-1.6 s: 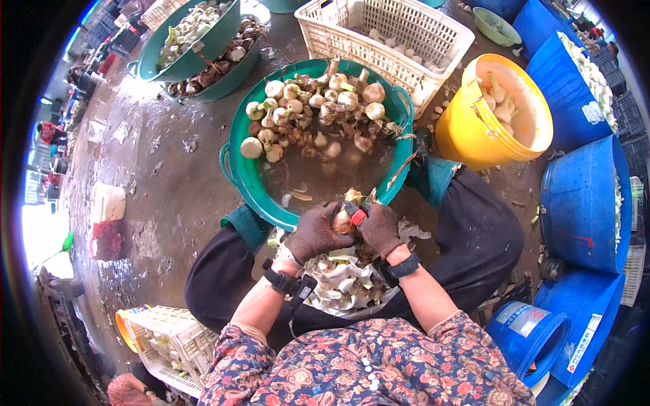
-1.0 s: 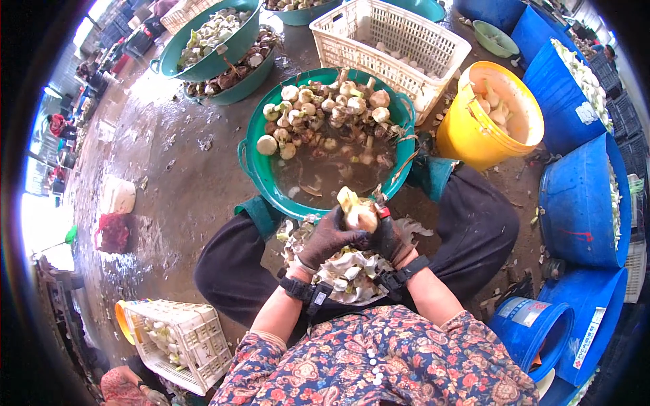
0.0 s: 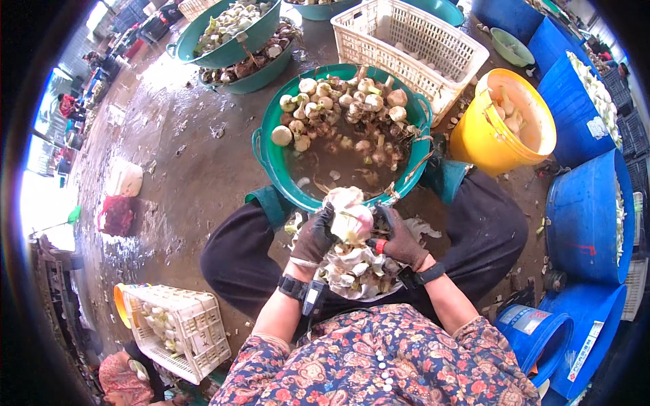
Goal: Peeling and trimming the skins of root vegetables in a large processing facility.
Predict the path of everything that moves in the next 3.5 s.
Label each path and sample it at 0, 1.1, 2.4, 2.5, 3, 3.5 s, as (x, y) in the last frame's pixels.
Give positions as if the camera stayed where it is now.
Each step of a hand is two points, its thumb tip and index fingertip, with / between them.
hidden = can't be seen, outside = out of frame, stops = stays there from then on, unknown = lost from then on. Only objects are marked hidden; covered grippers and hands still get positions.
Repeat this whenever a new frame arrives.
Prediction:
small knife with red band: (377, 245) (413, 205) (389, 210) (392, 202) (388, 181) (383, 204)
large garlic bulb: (352, 220) (388, 207) (372, 216) (376, 212) (453, 49) (439, 67)
garlic bulb with green stem: hidden hidden hidden hidden (353, 169) (360, 204)
left hand: (331, 211)/(341, 205) (304, 217)/(309, 215) (356, 191)/(354, 206) (349, 176)/(342, 182) (360, 174)/(355, 170) (366, 216)/(361, 198)
right hand: (370, 245)/(369, 209) (411, 196)/(391, 197) (386, 202)/(388, 214) (390, 192)/(390, 202) (382, 174)/(380, 180) (376, 196)/(367, 197)

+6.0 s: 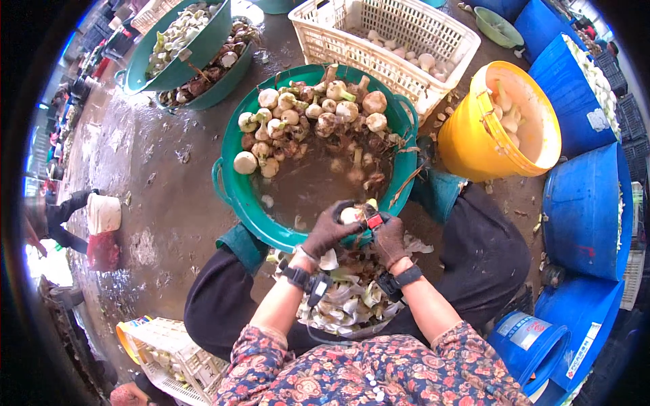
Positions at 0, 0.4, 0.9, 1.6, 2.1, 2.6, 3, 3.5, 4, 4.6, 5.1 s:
small knife with red band: (374, 219) (353, 245) (365, 254) (345, 290) (366, 266) (367, 247) (372, 262) (382, 246) (372, 265) (388, 236) (393, 228)
garlic bulb with green stem: (350, 216) (334, 254) (345, 268) (322, 269) (346, 273) (338, 268) (352, 270) (359, 251) (355, 281) (362, 243) (515, 116)
left hand: (363, 225)/(356, 204) (350, 265)/(335, 240) (346, 276)/(335, 251) (311, 261)/(318, 248) (334, 287)/(325, 264) (318, 289)/(318, 283) (343, 280)/(337, 267) (343, 304)/(332, 299) (343, 286)/(343, 275) (337, 270)/(323, 255) (330, 185)/(311, 167)
right hand: (368, 216)/(369, 219) (349, 239)/(351, 242) (355, 253)/(341, 250) (340, 283)/(330, 267) (353, 264)/(345, 256) (355, 251)/(349, 246) (361, 260)/(356, 248) (370, 240)/(368, 234) (357, 265)/(353, 257) (383, 224)/(365, 226) (392, 209)/(371, 218)

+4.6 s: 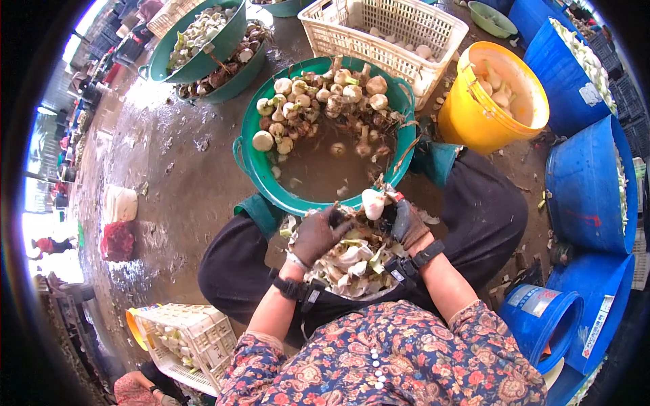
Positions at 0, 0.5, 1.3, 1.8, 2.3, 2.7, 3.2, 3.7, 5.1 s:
small knife with red band: (396, 196) (400, 186) (371, 212) (376, 226) (377, 236) (382, 233) (372, 243) (372, 240) (382, 227)
garlic bulb with green stem: (373, 204) (500, 84) hidden hidden hidden hidden hidden hidden hidden
small garlic bulb: (337, 149) (335, 154) (357, 198) (357, 217) (354, 229) (355, 233) (344, 238) (348, 239) (358, 232)
left hand: (350, 226)/(337, 215) (345, 162)/(328, 147) (349, 205)/(346, 198) (340, 216)/(337, 219) (345, 228)/(344, 229) (348, 231)/(348, 225) (322, 224)/(328, 226) (342, 238)/(344, 243) (325, 225)/(325, 239)
right hand: (391, 185)/(375, 188) (399, 169)/(381, 181) (361, 204)/(363, 195) (365, 219)/(363, 210) (363, 232)/(361, 220) (366, 235)/(354, 220) (354, 241)/(346, 234) (356, 239)/(348, 237) (372, 226)/(358, 223)

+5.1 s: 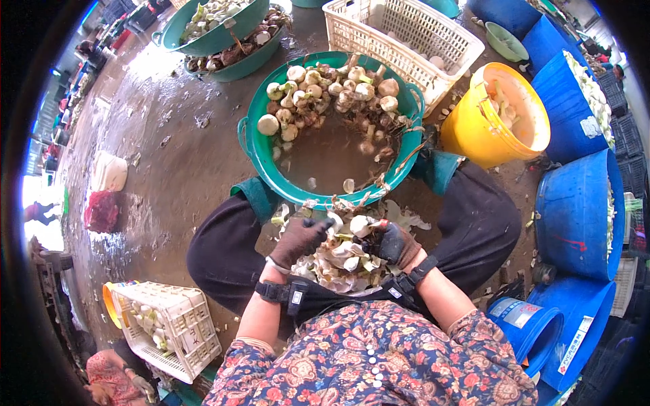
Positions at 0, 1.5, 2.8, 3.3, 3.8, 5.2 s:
small knife with red band: (381, 224) (371, 205) (385, 217) (386, 205) (398, 200) (377, 201)
garlic bulb with long stem: (367, 146) (353, 207) (356, 214) (356, 215) (373, 200) hidden
brownish garlic bulb: hidden hidden (363, 164) (363, 164) (363, 164) (354, 198)
left hand: (325, 215)/(322, 229) (361, 222)/(354, 193) (345, 218)/(345, 203) (331, 215)/(336, 212) (329, 233)/(324, 219) (361, 206)/(360, 187)
right hand: (372, 221)/(358, 217) (369, 195)/(369, 204) (367, 215)/(359, 197) (376, 199)/(370, 195) (392, 192)/(378, 190) (374, 194)/(368, 193)

